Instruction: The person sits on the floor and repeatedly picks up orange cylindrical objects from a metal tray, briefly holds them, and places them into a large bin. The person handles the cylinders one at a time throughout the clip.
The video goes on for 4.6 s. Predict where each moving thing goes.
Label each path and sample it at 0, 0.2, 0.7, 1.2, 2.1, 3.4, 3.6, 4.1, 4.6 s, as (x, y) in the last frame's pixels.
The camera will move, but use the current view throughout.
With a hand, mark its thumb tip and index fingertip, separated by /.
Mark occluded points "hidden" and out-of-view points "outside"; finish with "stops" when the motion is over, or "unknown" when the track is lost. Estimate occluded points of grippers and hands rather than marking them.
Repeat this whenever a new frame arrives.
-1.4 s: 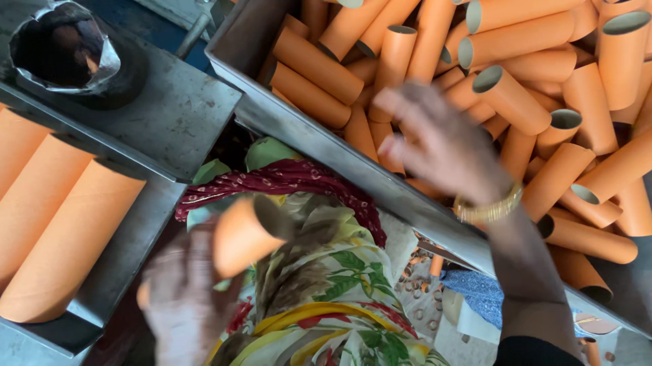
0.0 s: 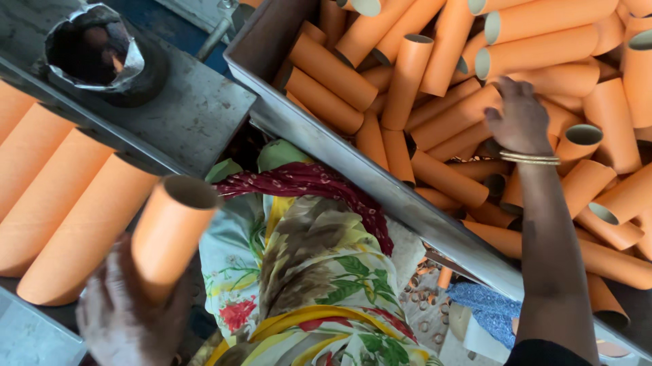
orange cardboard tube: (171, 239) (129, 241) (105, 237) hidden hidden hidden hidden hidden hidden
orange cardboard tube: (453, 118) (453, 118) (454, 109) (360, 252) hidden hidden hidden hidden hidden
orange cardboard tube: hidden hidden hidden hidden (227, 325) (131, 233) (128, 229) outside outside
orange cardboard tube: hidden hidden hidden hidden hidden hidden (463, 164) (378, 226) (144, 236)
left hand: (185, 269)/(121, 238) (150, 272)/(86, 256) (144, 265)/(84, 251) (277, 301)/(223, 267) (218, 284)/(165, 246) (152, 260)/(90, 235) (152, 254)/(92, 229) (304, 255)/(290, 208) (163, 263)/(104, 219)
right hand: (482, 111)/(499, 75) (483, 126)/(504, 89) (488, 109)/(492, 91) (409, 243)/(414, 235) (333, 253)/(315, 253) (412, 189)/(399, 163) (441, 181)/(435, 172) (436, 167)/(413, 151) (431, 51)/(452, 15)

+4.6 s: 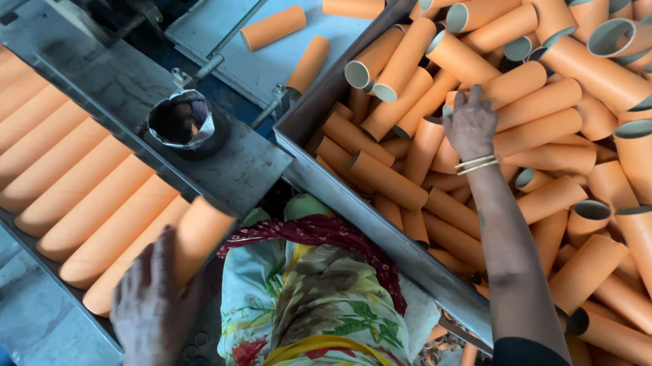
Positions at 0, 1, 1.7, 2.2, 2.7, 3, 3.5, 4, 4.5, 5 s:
orange cardboard tube: (199, 242) (26, 159) stops
orange cardboard tube: (499, 89) (270, 227) (186, 247) (48, 180) stops
orange cardboard tube: hidden hidden (402, 156) (425, 139) (225, 249) (189, 252) (71, 202) stops
orange cardboard tube: hidden (455, 121) (430, 144) (428, 110) (331, 165) (338, 142) (287, 243) (199, 253) (189, 252) (99, 223)
orange cardboard tube: (535, 104) (535, 104) (535, 104) (535, 104) (535, 104) (535, 104) (535, 104) (505, 110) (502, 39) (181, 241)
orange cardboard tube: (537, 132) (537, 132) (537, 132) (537, 132) (537, 132) (537, 132) (537, 132) (530, 127) (480, 88) (217, 283)
left hand: (201, 273)/(167, 228) (263, 266)/(236, 215) (182, 281)/(145, 247) (249, 275)/(211, 230) (222, 288)/(183, 236) (193, 288)/(151, 247) (278, 284)/(249, 223) (200, 285)/(159, 242) (186, 290)/(147, 247) (179, 315)/(129, 264)
right hand: (444, 118)/(461, 91) (392, 119)/(375, 96) (421, 161)/(405, 146) (478, 148)/(483, 147) (373, 171)/(358, 167) (388, 133)/(379, 128) (338, 242)/(325, 229) (481, 153)/(475, 136) (536, 82)/(538, 74) (267, 217)/(274, 205)

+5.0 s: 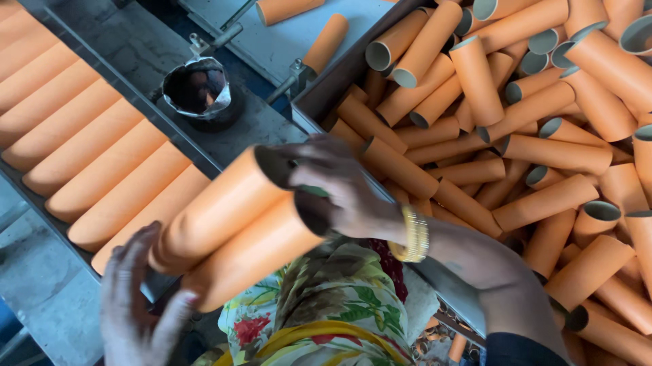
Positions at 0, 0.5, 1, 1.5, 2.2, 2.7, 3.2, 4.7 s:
orange cardboard tube: (219, 208) (148, 215) (151, 217) (141, 223) (147, 224) (134, 227) (122, 228) (58, 159)
orange cardboard tube: (255, 252) (207, 237) (201, 239) (178, 248) (191, 235) (182, 234) (168, 234) (80, 190)
orange cardboard tube: (428, 45) (428, 45) (428, 45) (428, 45) (428, 45) (437, 40) outside (133, 231)
orange cardboard tube: (397, 39) (397, 39) (397, 39) (397, 39) (397, 39) (405, 40) (464, 50) (199, 225)
left hand: (199, 286)/(152, 233) (212, 266)/(170, 223) (213, 260)/(169, 222) (220, 259)/(163, 207) (228, 249)/(177, 206) (219, 243)/(168, 207) (205, 241)/(157, 206) (216, 257)/(171, 212)
right hand: (291, 196)/(299, 185) (233, 198)/(238, 189) (244, 199)/(233, 188) (241, 202)/(227, 190) (329, 117)/(321, 102) (401, 86)/(390, 68) (508, 38)/(514, 30) (237, 180)/(214, 171)

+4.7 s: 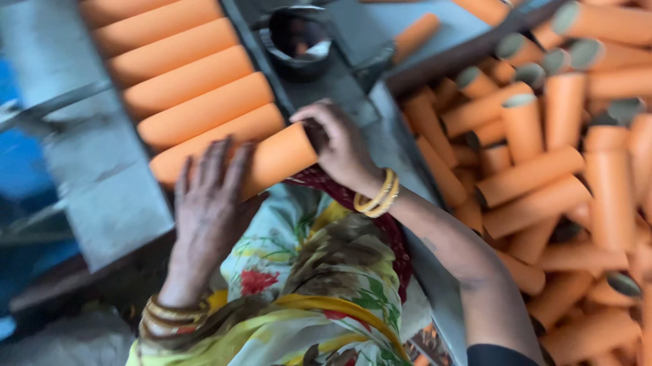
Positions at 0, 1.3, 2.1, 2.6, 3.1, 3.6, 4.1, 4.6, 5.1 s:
orange cardboard tube: (216, 142) (207, 88) (207, 88) (207, 88) (207, 88) (207, 88) hidden hidden hidden
orange cardboard tube: (273, 161) (223, 119) (223, 119) (223, 119) (223, 119) (223, 119) (223, 119) (223, 119) hidden
orange cardboard tube: hidden (487, 114) (255, 151) (241, 132) (217, 75) stops
orange cardboard tube: hidden hidden (531, 189) (520, 169) (415, 227) (261, 163) (188, 68) stops
orange cardboard tube: hidden hidden hidden hidden (535, 216) (499, 256) (544, 200) (383, 217) (352, 202)
left hand: (268, 198)/(248, 140) (291, 194)/(261, 135) (237, 184)/(219, 137) (246, 187)/(225, 139) (356, 257)/(364, 194) (250, 186)/(237, 144) (286, 209)/(274, 154) (336, 263)/(341, 203) (323, 242)/(326, 179)
right hand: (311, 134)/(299, 117) (529, 161)/(536, 158) (511, 158)/(542, 138) (488, 185)/(496, 168) (438, 275)/(449, 245) (509, 231)/(520, 222) (554, 217)/(550, 203) (389, 257)/(391, 251) (467, 177)/(475, 155)

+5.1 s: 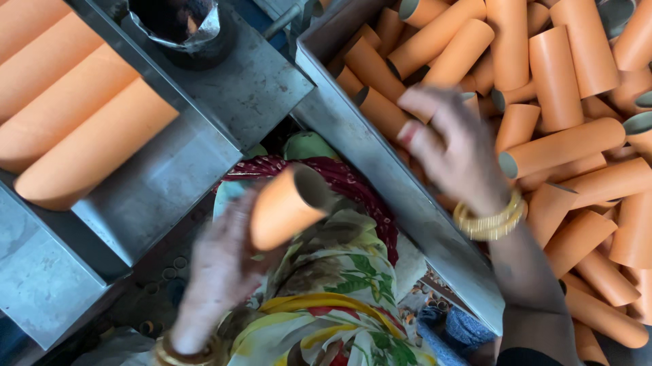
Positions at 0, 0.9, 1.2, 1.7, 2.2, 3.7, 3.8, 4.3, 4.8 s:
orange cardboard tube: (288, 207) (63, 139) stops
orange cardboard tube: hidden hidden (276, 193) (154, 162) outside stops
orange cardboard tube: hidden hidden hidden (487, 116) (433, 172) (149, 184) (145, 185) (95, 209) outside
orange cardboard tube: hidden hidden hidden hidden hidden (449, 57) (454, 57) (568, 44) outside
orange cardboard tube: hidden hidden hidden hidden hidden (542, 30) (549, 37) (579, 86) outside
left hand: (281, 246)/(258, 183) (310, 264)/(274, 210) (254, 231)/(225, 177) (160, 201)/(113, 165) (318, 244)/(283, 173) (151, 221)/(104, 183) (150, 220)/(103, 183) (168, 227)/(121, 189) (288, 270)/(277, 209)
right hand: (414, 136)/(416, 110) (366, 286)/(406, 203) (404, 153)/(419, 102) (464, 113)/(527, 73) (394, 214)/(413, 123) (491, 56)/(489, 8) (497, 69)/(499, 21) (620, 67)/(639, 24) (386, 270)/(366, 273)

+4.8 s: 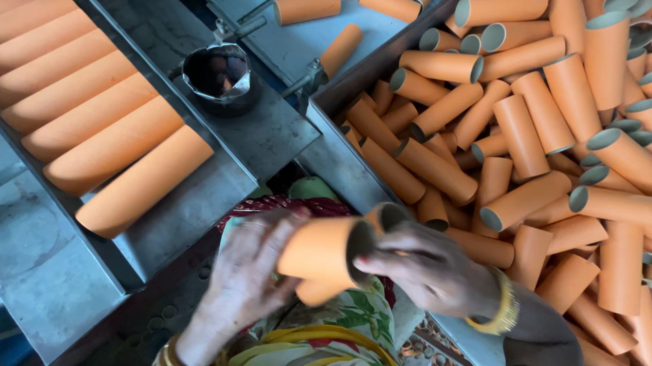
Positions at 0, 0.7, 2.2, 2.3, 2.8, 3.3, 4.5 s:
orange cardboard tube: (324, 249) (154, 127) stops
orange cardboard tube: (341, 274) (331, 228) (175, 157) stops
orange cardboard tube: hidden hidden (242, 188) (218, 191) (171, 186) (169, 161) (169, 161)
orange cardboard tube: hidden hidden hidden hidden (386, 128) (308, 235) (186, 183)
left hand: (299, 271)/(295, 208) (318, 292)/(299, 214) (236, 234)/(202, 179) (218, 229)/(183, 176) (219, 221)/(187, 178) (310, 266)/(281, 194) (185, 212)/(153, 179)
right hand: (385, 265)/(368, 260) (356, 256)/(345, 264) (376, 150)/(376, 114) (386, 167)/(381, 123) (395, 157)/(398, 114) (323, 271)/(315, 199) (367, 130)/(371, 124)

